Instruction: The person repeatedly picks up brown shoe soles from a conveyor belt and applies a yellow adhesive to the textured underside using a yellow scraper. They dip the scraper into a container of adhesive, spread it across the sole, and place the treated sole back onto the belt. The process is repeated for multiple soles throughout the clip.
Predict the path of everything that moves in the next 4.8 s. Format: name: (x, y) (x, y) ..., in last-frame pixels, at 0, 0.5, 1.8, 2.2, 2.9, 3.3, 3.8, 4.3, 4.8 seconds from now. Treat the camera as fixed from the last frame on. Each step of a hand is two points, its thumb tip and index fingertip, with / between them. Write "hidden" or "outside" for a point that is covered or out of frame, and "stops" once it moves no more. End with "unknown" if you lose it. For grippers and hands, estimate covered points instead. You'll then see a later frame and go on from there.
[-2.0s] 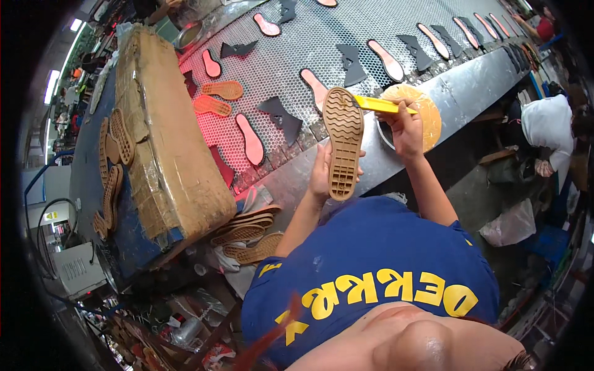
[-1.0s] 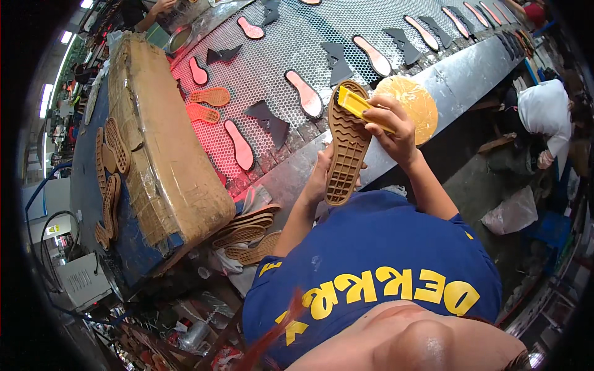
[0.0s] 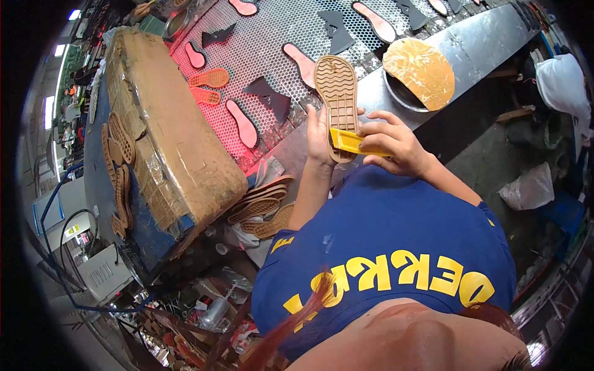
yellow adhesive scraper brush: (353, 142) (354, 144) (405, 91) (400, 89) (365, 93) (348, 107) (334, 115) (319, 132) (317, 143)
brown shoe sole: (339, 107) (339, 109) (298, 126) (300, 128) (310, 132) (315, 131) (314, 130) (312, 123) (323, 119)
left hand: (305, 105)/(343, 94) (306, 103)/(344, 92) (319, 117)/(278, 99) (323, 127)/(287, 106) (336, 128)/(294, 106) (341, 117)/(330, 92) (311, 124)/(297, 99) (349, 106)/(316, 82) (350, 122)/(333, 92)
right hand: (365, 161)/(368, 145) (367, 161)/(369, 144) (406, 96)/(404, 92) (410, 90)/(404, 86) (373, 118)/(377, 97) (357, 138)/(362, 111) (345, 146)/(349, 120) (335, 166)/(337, 136) (343, 180)/(336, 148)

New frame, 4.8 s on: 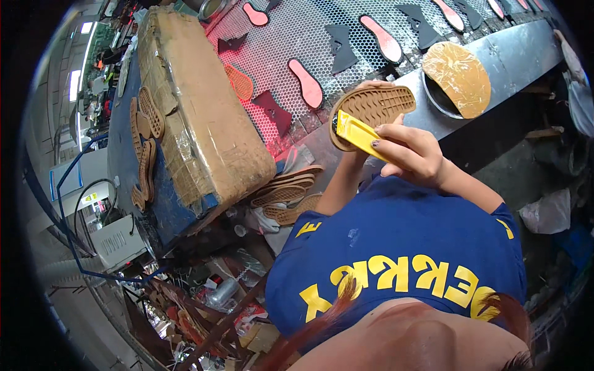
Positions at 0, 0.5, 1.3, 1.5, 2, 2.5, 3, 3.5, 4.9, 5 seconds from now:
yellow adhesive scraper brush: (359, 134) (367, 134) (383, 103) (405, 70) (371, 124) (433, 78) (445, 72) (458, 99) (440, 97) (440, 99)
brown shoe sole: (369, 111) (385, 108) (383, 106) (391, 110) (362, 115) (352, 113) (257, 57) stops
left hand: (392, 118)/(377, 85) (369, 99)/(388, 91) (332, 89)/(383, 85) (342, 88)/(397, 90) (344, 88)/(390, 82) (341, 94)/(374, 84) (307, 66)/(302, 69) (320, 170)/(316, 162) (352, 147)/(353, 156) (354, 146)/(354, 151)
right hand: (382, 176)/(378, 142) (389, 172)/(388, 145) (399, 118)/(393, 106) (417, 77)/(412, 68) (395, 136)/(383, 129) (453, 79)/(446, 69) (464, 70)/(455, 60) (474, 100)/(468, 92) (439, 103)/(438, 97) (440, 101)/(439, 96)

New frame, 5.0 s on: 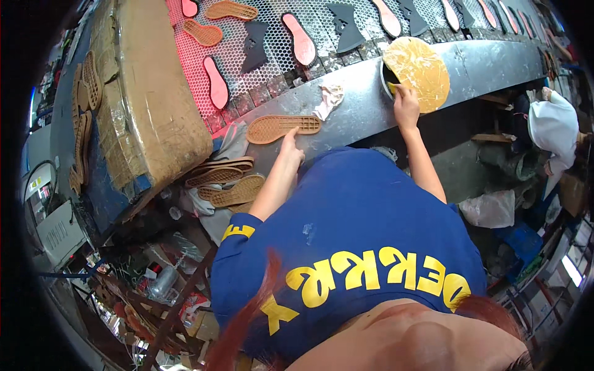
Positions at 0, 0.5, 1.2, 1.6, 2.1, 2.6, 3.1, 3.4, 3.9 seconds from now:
yellow adhesive scraper brush: (396, 89) (398, 79) (391, 45) (401, 50) (396, 57) (372, 83) (352, 118) (354, 115) (351, 123)
brown shoe sole: (283, 127) (278, 129) (354, 78) (369, 89) (367, 88) (358, 85) (343, 78) stops
left hand: (297, 126)/(297, 132) (284, 120)/(285, 119) (325, 85)/(347, 71) (337, 94)/(363, 81) (330, 92)/(361, 82) (313, 79)/(356, 76) (302, 74)/(334, 69) (306, 73)/(338, 68) (300, 68)/(342, 68)
right hand: (396, 91)/(397, 86) (411, 78)/(408, 74) (402, 69)/(408, 62) (407, 70)/(413, 64) (406, 79)/(412, 72) (384, 107)/(393, 97) (362, 139)/(372, 127) (361, 137)/(370, 125) (375, 136)/(375, 127)

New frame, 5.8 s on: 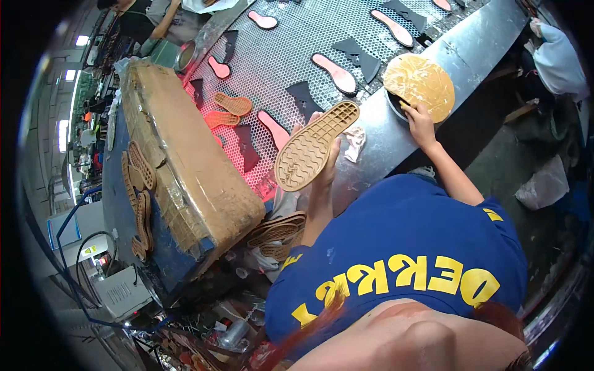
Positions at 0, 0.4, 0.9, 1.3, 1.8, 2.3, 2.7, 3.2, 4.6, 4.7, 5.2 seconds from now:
yellow adhesive scraper brush: (405, 104) (401, 89) (374, 103) (361, 116) (332, 152) (347, 138) (357, 128) (333, 154) (345, 88) (343, 96) (346, 121)
brown shoe sole: (316, 146) (321, 141) (333, 144) (335, 141) (339, 134) (342, 138) (344, 139) (347, 136) (334, 137) (336, 140) (337, 144)
left hand: (338, 140)/(298, 121) (342, 136)/(328, 115) (352, 143)/(334, 113) (336, 135)/(345, 109) (363, 131)/(335, 107) (364, 140)/(329, 110) (362, 140)/(330, 110) (376, 141)/(363, 108) (305, 118)/(346, 105) (305, 122)/(349, 110) (311, 123)/(349, 106)
right hand: (408, 113)/(406, 109) (419, 95)/(412, 92) (387, 126)/(387, 111) (377, 145)/(375, 128) (352, 189)/(350, 165) (366, 170)/(365, 148) (370, 159)/(373, 140) (353, 192)/(350, 168) (369, 104)/(359, 93) (365, 111)/(353, 101) (363, 125)/(353, 119)

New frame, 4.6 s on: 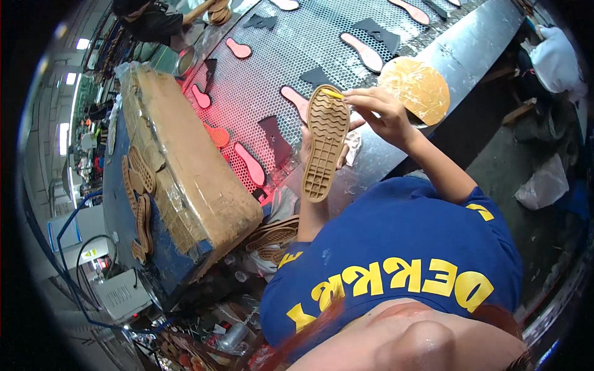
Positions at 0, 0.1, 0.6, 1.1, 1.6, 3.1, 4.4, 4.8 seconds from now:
yellow adhesive scraper brush: (335, 95) (334, 102) (338, 126) (332, 157) (381, 114) (402, 90) (401, 111) (384, 100)
brown shoe sole: (325, 142) (327, 145) (328, 149) (327, 145) (244, 98) (218, 127) stops
brown shoe sole: hidden hidden hidden hidden hidden (282, 180) (326, 142) (346, 138)
left hand: (299, 124)/(338, 110) (299, 129)/(341, 115) (305, 129)/(341, 112) (305, 130)/(338, 112) (225, 99)/(239, 78) (270, 181)/(270, 183) (306, 148)/(332, 133) (317, 143)/(351, 130)
right hand: (359, 109)/(349, 99) (356, 116)/(343, 107) (355, 130)/(344, 124) (349, 159)/(339, 156) (396, 110)/(389, 104) (418, 89)/(412, 84) (405, 109)/(403, 106) (398, 101)/(394, 94)

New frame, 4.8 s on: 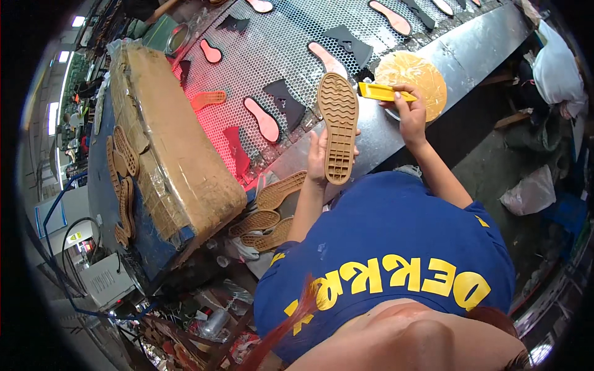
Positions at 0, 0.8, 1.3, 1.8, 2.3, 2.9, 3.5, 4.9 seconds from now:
yellow adhesive scraper brush: (382, 92) (347, 101) (337, 131) (336, 158) (340, 163) (401, 107) (391, 106) (353, 109)
brown shoe sole: (339, 127) (340, 130) (328, 123) (324, 118) (343, 122) (305, 115) (314, 139) (317, 140)
left hand: (308, 129)/(345, 119) (304, 133)/(347, 123) (288, 128)/(330, 114) (290, 116)/(329, 105) (303, 112)/(346, 109) (319, 130)/(314, 102) (341, 141)/(307, 114) (347, 132)/(331, 101)
right hand: (396, 94)/(394, 87) (358, 118)/(361, 108) (351, 146)/(353, 134) (351, 172)/(353, 160) (362, 164)/(361, 155) (410, 107)/(408, 100) (397, 114)/(393, 107) (363, 137)/(368, 117)

